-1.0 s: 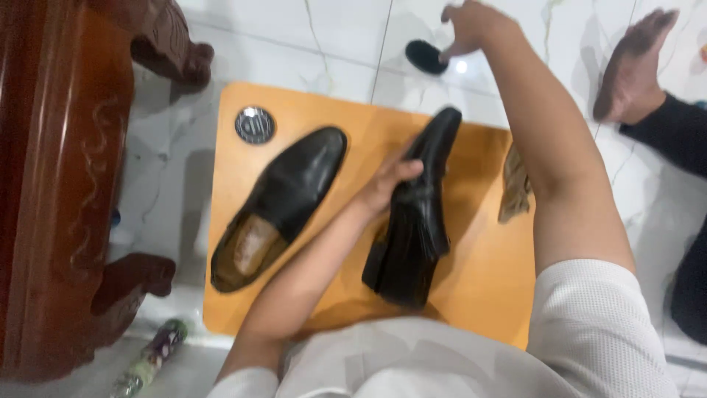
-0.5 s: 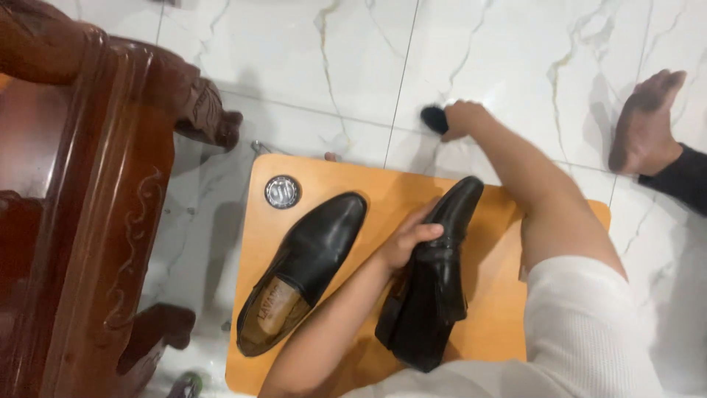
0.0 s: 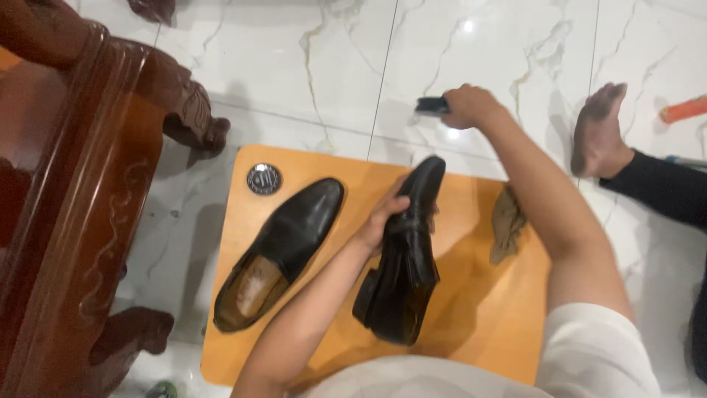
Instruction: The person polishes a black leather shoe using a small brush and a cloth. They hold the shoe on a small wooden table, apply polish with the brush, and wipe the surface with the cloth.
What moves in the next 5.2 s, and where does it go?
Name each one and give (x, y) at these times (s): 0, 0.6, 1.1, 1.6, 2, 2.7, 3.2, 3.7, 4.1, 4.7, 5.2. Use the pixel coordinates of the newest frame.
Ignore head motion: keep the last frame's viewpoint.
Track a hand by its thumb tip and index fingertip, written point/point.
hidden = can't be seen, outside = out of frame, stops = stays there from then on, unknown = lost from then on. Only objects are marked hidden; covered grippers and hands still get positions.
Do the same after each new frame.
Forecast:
black leather loafer: (405, 254) (397, 247) (400, 250) (403, 298) (398, 288) (404, 293) (405, 290) (401, 288) (401, 285) (394, 286) (401, 297)
small black shoe brush: (435, 106) (466, 236) (446, 233) (453, 248) (447, 240) (460, 225) (464, 230) (461, 235) (460, 240) (450, 246) (452, 255)
left hand: (407, 198)/(424, 173) (388, 194)/(413, 193) (394, 201)/(404, 180) (415, 254)/(432, 201) (410, 243)/(425, 207) (423, 245)/(438, 211) (421, 241)/(437, 205) (419, 240)/(431, 208) (415, 235)/(429, 204) (409, 235)/(424, 205) (419, 244)/(434, 202)
right hand: (447, 116)/(450, 108) (485, 244)/(479, 225) (432, 239)/(456, 208) (435, 269)/(472, 224) (432, 263)/(463, 217) (443, 238)/(478, 207) (458, 260)/(474, 207) (465, 263)/(471, 210) (459, 257)/(467, 213) (450, 264)/(457, 219) (450, 290)/(456, 229)

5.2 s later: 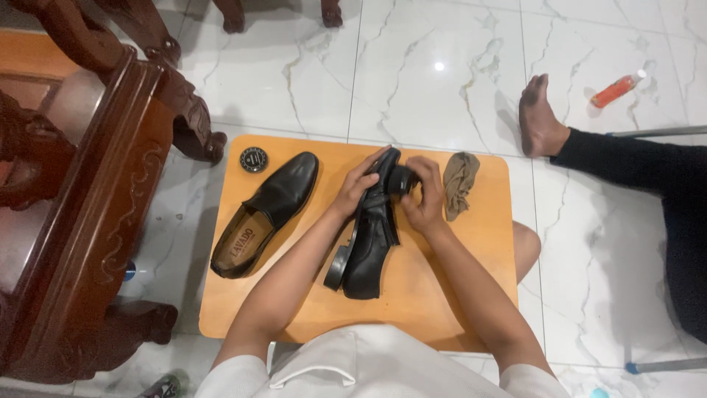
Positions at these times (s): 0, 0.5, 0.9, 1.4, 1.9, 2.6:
small black shoe brush: (403, 180) (404, 174) (408, 173) (410, 173) (402, 189) (412, 169)
left hand: (378, 176)/(389, 147) (378, 175)/(389, 146) (379, 176)/(390, 151) (382, 181)/(392, 154) (385, 181)/(395, 156) (382, 182)/(393, 164)
right hand: (402, 203)/(405, 161) (406, 185)/(408, 154) (405, 187)/(410, 152) (407, 187)/(412, 153) (396, 216)/(405, 168) (412, 178)/(418, 153)

